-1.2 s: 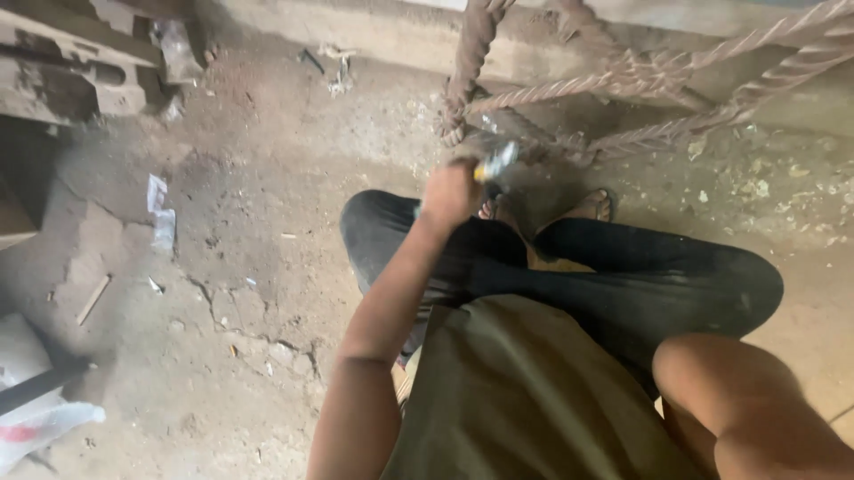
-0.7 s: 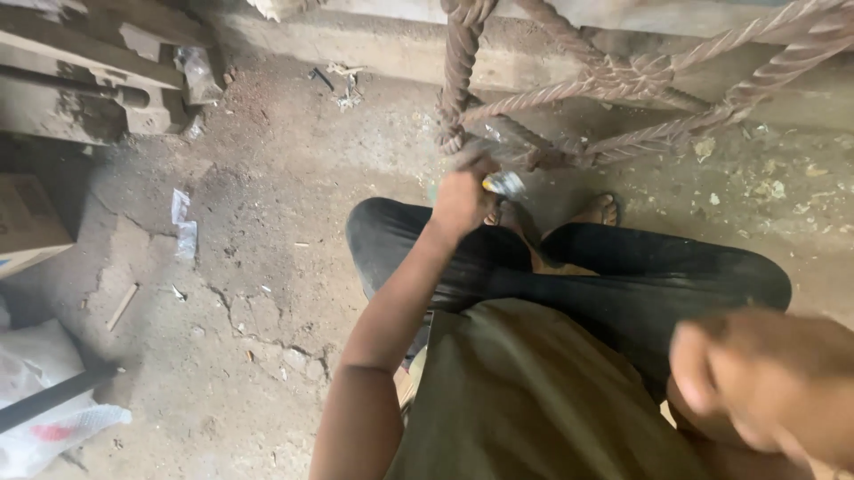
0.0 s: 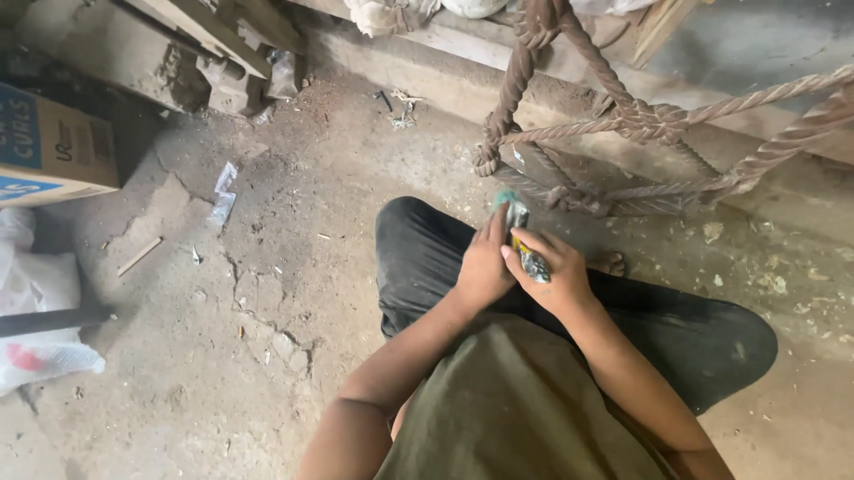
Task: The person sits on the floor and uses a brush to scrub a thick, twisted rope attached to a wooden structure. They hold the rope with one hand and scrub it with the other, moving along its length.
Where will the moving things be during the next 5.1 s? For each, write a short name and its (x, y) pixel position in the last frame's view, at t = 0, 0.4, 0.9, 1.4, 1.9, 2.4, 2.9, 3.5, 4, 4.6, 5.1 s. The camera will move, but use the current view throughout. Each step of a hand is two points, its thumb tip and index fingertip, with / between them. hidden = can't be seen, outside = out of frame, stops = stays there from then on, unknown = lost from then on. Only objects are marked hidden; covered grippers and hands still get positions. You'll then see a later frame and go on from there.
green-bristled paintbrush with yellow handle: (520, 237) (565, 179) (524, 158) (519, 151) (501, 187) (519, 193) (538, 168) (510, 193) (508, 195) (463, 182) (526, 214)
left hand: (516, 256)/(512, 207) (475, 217)/(467, 177) (378, 213)/(369, 213) (388, 214)/(382, 212) (401, 207)/(394, 208) (414, 207)/(405, 200) (461, 179)/(458, 162) (447, 203)/(435, 192) (456, 193)/(446, 184) (422, 162)/(420, 162) (446, 172)/(434, 169)
right hand: (506, 251)/(511, 225) (559, 191)/(566, 178) (528, 171)/(539, 159) (520, 158)/(528, 144) (489, 193)/(492, 187) (508, 210)/(509, 200) (525, 182)/(529, 169) (507, 199)/(505, 194) (506, 199)/(505, 194) (448, 193)/(453, 205) (511, 212)/(519, 233)

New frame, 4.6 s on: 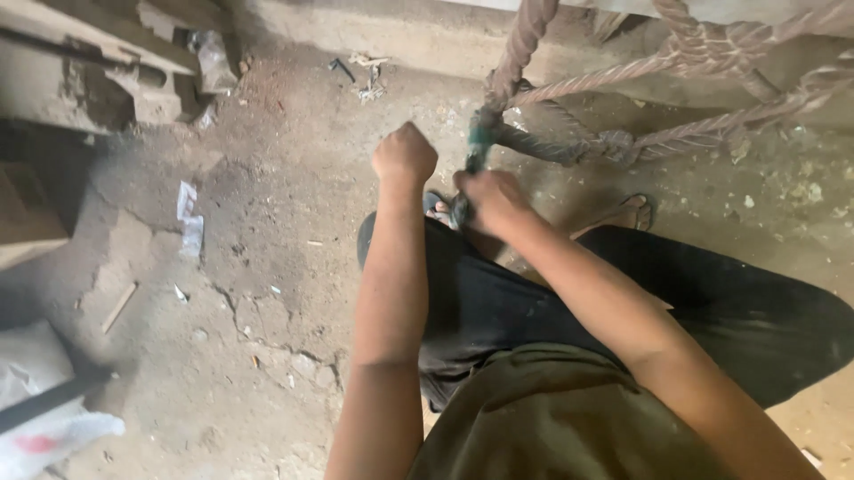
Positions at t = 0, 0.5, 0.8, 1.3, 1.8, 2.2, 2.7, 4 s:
green-bristled paintbrush with yellow handle: (472, 163) (547, 181) (582, 206) (599, 190) (615, 142) (604, 166) (607, 170) (683, 114)
left hand: (418, 148)/(413, 147) (451, 156)/(432, 152) (468, 142)/(444, 122) (533, 67)/(509, 72) (526, 83)/(498, 86) (506, 109)/(495, 94) (502, 106)/(491, 93) (494, 108)/(489, 86)
right hand: (459, 181)/(464, 191) (532, 183)/(540, 202) (564, 210)/(572, 208) (575, 210)/(579, 206) (605, 163)/(600, 136) (582, 182)/(583, 175) (584, 184)/(583, 183) (669, 113)/(665, 111)

